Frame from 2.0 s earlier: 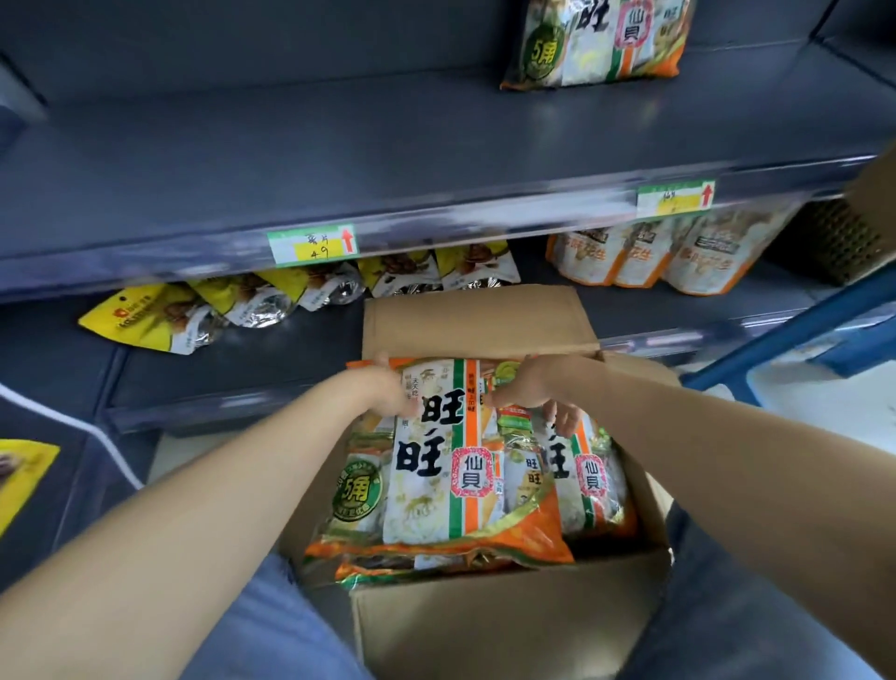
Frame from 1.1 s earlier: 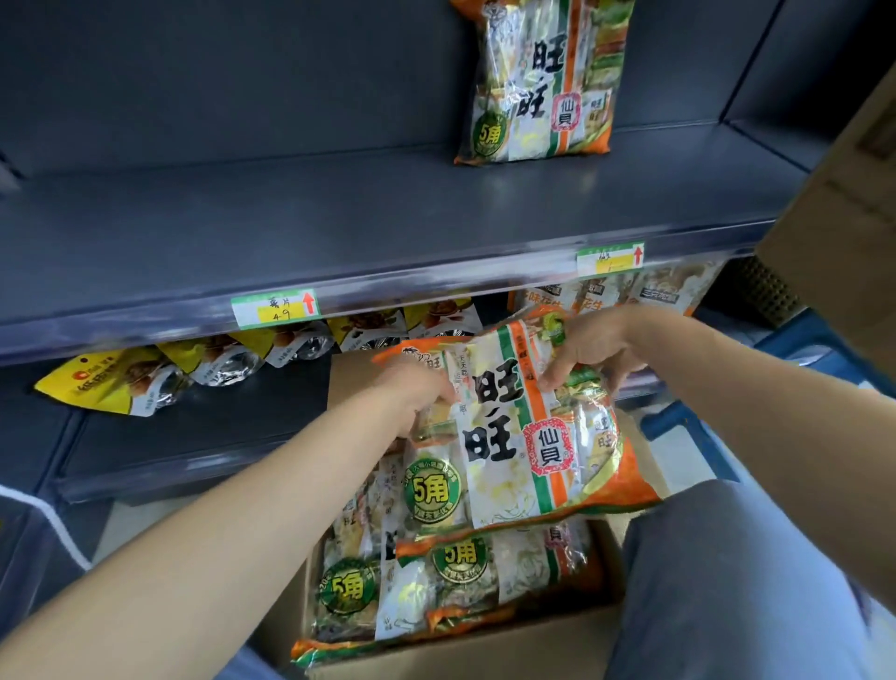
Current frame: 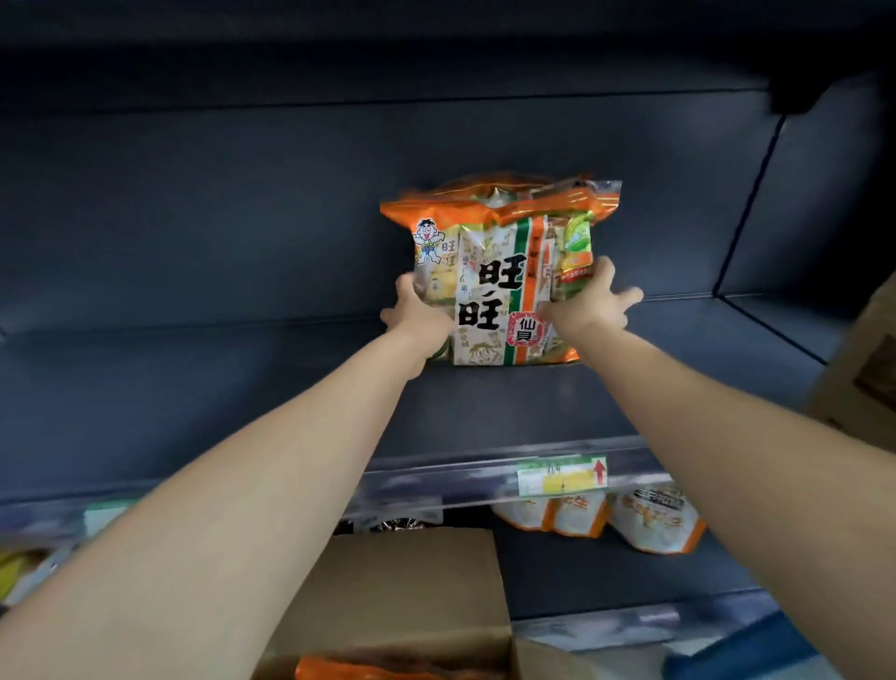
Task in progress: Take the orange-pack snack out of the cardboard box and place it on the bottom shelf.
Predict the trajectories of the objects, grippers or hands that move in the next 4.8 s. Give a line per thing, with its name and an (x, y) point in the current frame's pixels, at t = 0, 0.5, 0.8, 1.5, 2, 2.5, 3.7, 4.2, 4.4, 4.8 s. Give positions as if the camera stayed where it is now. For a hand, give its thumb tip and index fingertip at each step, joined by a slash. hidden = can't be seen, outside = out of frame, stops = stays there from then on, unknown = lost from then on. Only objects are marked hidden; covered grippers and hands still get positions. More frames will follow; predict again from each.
orange rice cracker pack: (501, 280) (499, 276) (459, 216) stops
orange rice cracker pack: (392, 670) (392, 670) (392, 670) outside outside (409, 438) (493, 305) (379, 424) stops
left hand: (450, 323)/(422, 273) (441, 341)/(420, 303) (400, 489)/(411, 487) outside (367, 626)/(397, 595) (351, 323)/(351, 310) (418, 356)/(379, 327) outside/(243, 660) outside outside
right hand: (545, 306)/(594, 260) (528, 335)/(543, 305) (464, 488)/(445, 500) outside outside (505, 434)/(514, 436) (539, 354)/(558, 342) (335, 670)/(345, 676) outside outside

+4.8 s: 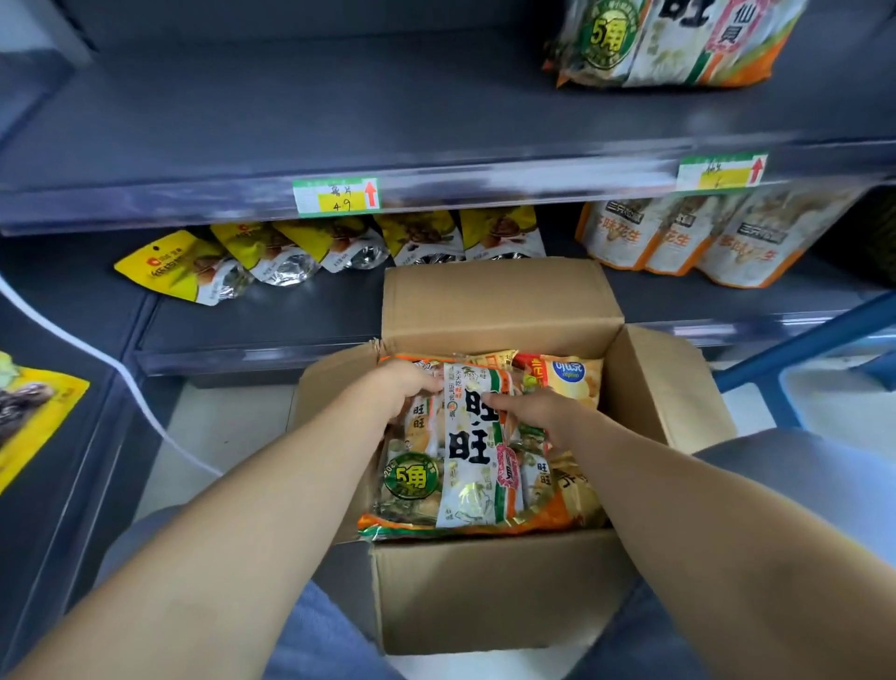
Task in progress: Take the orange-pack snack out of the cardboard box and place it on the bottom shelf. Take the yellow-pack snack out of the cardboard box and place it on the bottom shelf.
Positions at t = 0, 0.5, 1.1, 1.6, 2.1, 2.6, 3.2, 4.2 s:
orange rice cracker pack: (459, 451) (543, 331) outside (696, 20) outside outside stops
yellow potato chip bag: (469, 359) (469, 359) (469, 359) (469, 359) (469, 359) (469, 359) (473, 392) (469, 395)
yellow potato chip bag: (560, 381) (560, 381) (560, 381) (560, 381) (560, 381) (560, 381) (575, 409) (577, 409)
left hand: (447, 392)/(423, 397) (554, 293)/(485, 246) outside outside (659, 23)/(629, 6) (475, 359)/(448, 353) (489, 389)/(429, 395) (463, 376)/(452, 393)
right hand: (471, 397)/(525, 399) (584, 291)/(611, 319) outside outside (718, 77)/(725, 89) (562, 347)/(574, 351) (562, 403)/(574, 395) (555, 406)/(564, 394)

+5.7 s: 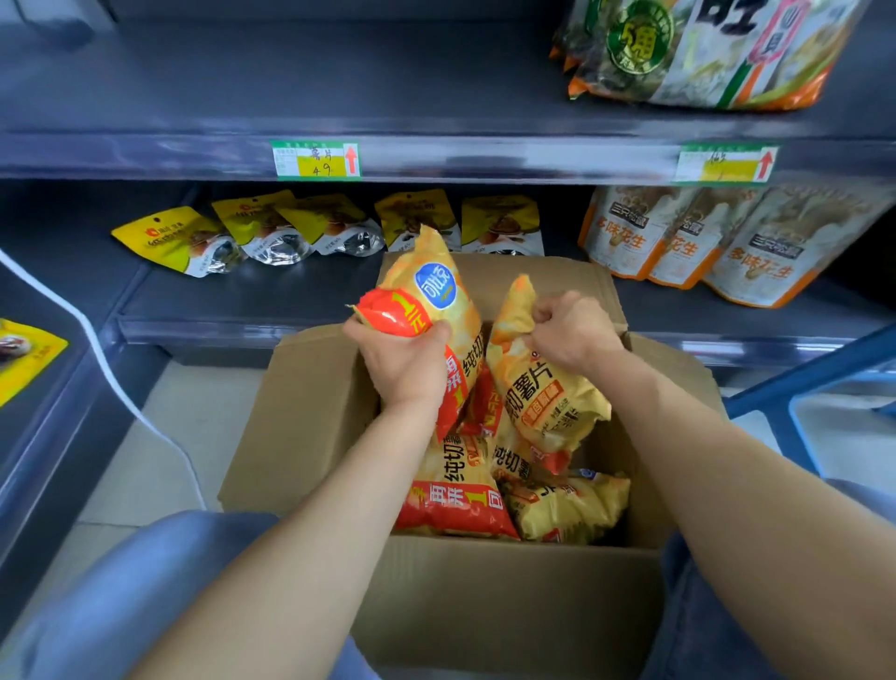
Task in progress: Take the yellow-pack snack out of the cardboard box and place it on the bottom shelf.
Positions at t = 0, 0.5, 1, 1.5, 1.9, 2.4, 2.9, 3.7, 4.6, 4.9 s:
yellow potato chip bag: (427, 315) (353, 125) outside outside outside outside outside outside stops
yellow potato chip bag: (543, 381) (555, 131) outside outside outside outside outside outside stops
yellow potato chip bag: (455, 488) (455, 488) (455, 488) (455, 488) (455, 488) (455, 488) (455, 488) (455, 488) (456, 460) (462, 457)
yellow potato chip bag: (504, 442) (504, 442) (504, 442) (504, 442) (504, 442) (504, 442) (504, 442) (504, 442) (506, 404) (506, 403)
left hand: (444, 319)/(383, 318) (355, 106)/(283, 44) outside outside outside outside outside (392, 259)/(397, 251) (441, 441)/(418, 423) (447, 465)/(422, 417)
right hand: (539, 332)/(545, 337) (547, 77)/(583, 70) outside outside outside outside (394, 0)/outside (421, 245)/(414, 230) (488, 422)/(512, 439) (487, 424)/(507, 433)

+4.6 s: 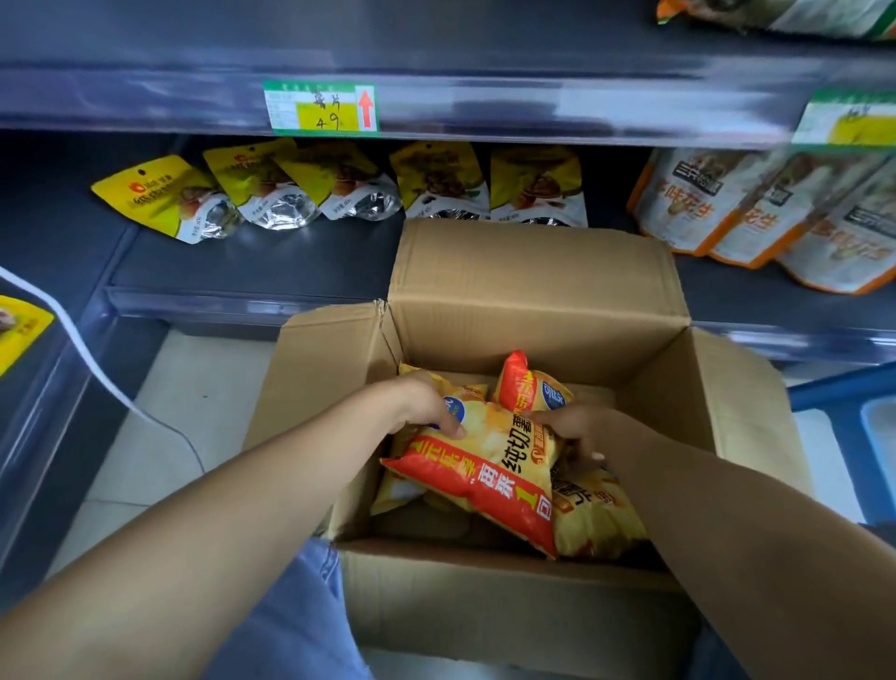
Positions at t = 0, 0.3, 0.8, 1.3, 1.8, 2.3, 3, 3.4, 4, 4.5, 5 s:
yellow potato chip bag: (483, 463) (492, 461) (463, 434) (395, 384) (297, 112) outside outside outside outside outside outside
yellow potato chip bag: (535, 393) (539, 393) (526, 414) (534, 362) (533, 131) outside outside outside outside outside outside
left hand: (467, 443)/(440, 416) (474, 471)/(444, 408) (424, 422)/(422, 383) (372, 342)/(373, 318) (230, 42)/(256, 12) outside outside outside outside (366, 85)/(383, 82) (438, 392)/(425, 384)
right hand: (517, 416)/(542, 433) (517, 420)/(538, 430) (545, 412)/(545, 405) (561, 314)/(549, 320) (597, 85)/(609, 80) outside outside outside outside (451, 38)/outside (499, 347)/(494, 336)

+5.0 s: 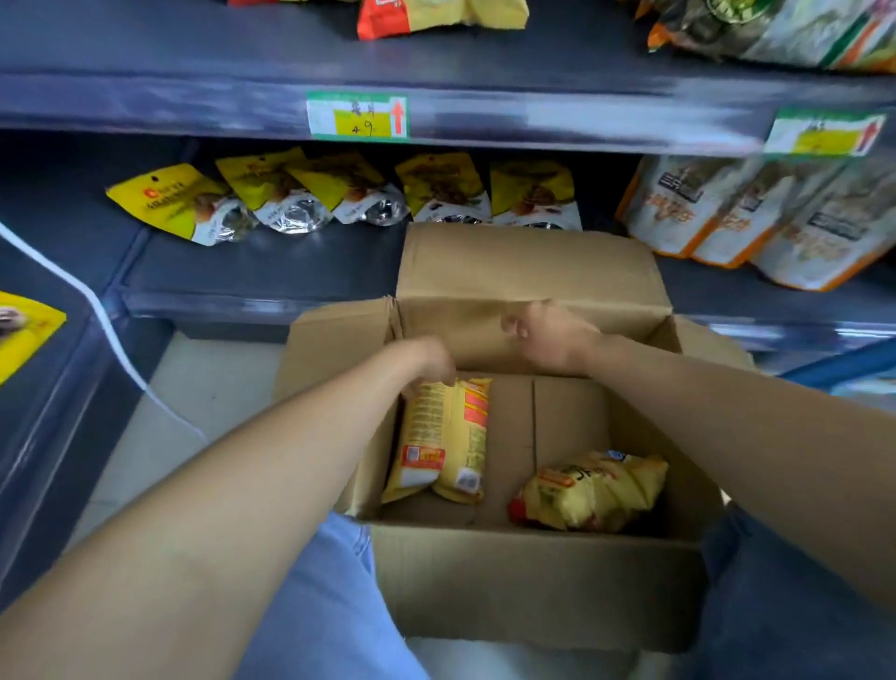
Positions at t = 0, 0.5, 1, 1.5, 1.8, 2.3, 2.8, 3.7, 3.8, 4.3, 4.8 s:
yellow potato chip bag: (442, 439) (469, 433) (513, 437) (528, 470) (535, 474) (505, 424) (443, 208) outside outside outside outside
yellow potato chip bag: (591, 492) (591, 492) (587, 490) (591, 489) (598, 492) (572, 468) (583, 257) outside outside outside outside
left hand: (453, 379)/(438, 374) (470, 404)/(460, 403) (518, 425)/(501, 429) (533, 434)/(511, 447) (559, 438)/(535, 451) (537, 395)/(516, 388) (455, 123)/(447, 121) outside outside outside outside
right hand: (510, 335)/(504, 327) (579, 454)/(599, 448) (585, 455)/(598, 455) (597, 451)/(610, 462) (609, 437)/(597, 432) (595, 397)/(572, 394) (586, 137)/(568, 136) outside outside outside outside

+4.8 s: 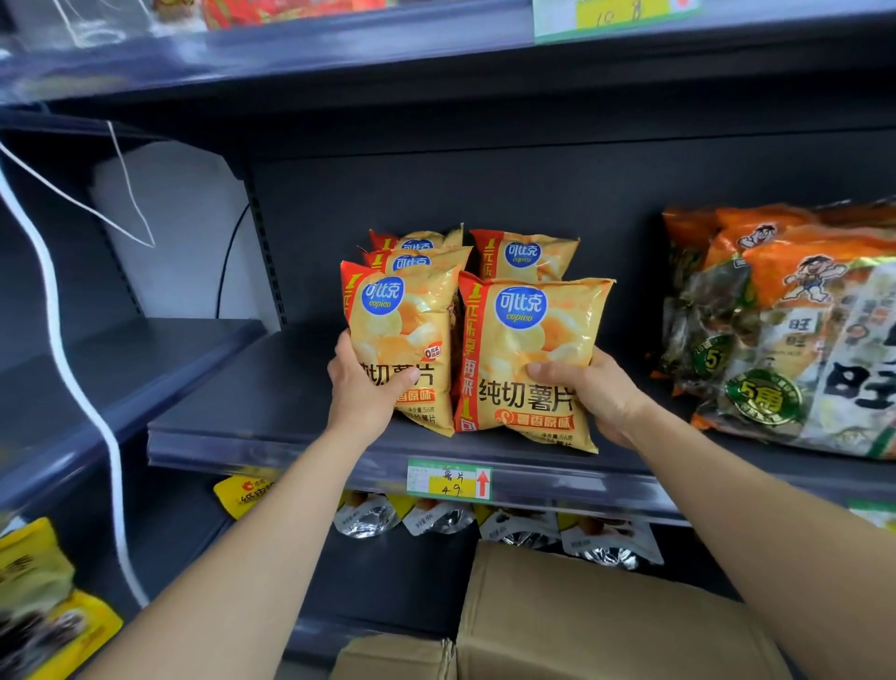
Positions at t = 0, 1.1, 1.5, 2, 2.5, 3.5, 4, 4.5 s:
orange rice cracker pack: (829, 348) (829, 348) (829, 348) (829, 348) (829, 348) (858, 341) (827, 338) (799, 339)
yellow potato chip bag: (403, 341) (409, 334) (400, 334) (413, 329) (412, 323) (401, 327) stops
yellow potato chip bag: (529, 358) (537, 338) (532, 330) (533, 330) (540, 328) stops
left hand: (415, 367)/(348, 325) (427, 363)/(358, 325) (423, 361)/(337, 312) (431, 383)/(359, 311) (420, 385)/(356, 315) (806, 398)/(720, 327) (814, 375)/(755, 325) (787, 350)/(721, 335)
right hand: (527, 371)/(529, 351) (539, 345)/(551, 324) (531, 334)/(565, 317) (523, 357)/(584, 317) (550, 359)/(616, 316) (841, 380)/outside (827, 374)/outside (792, 368)/outside

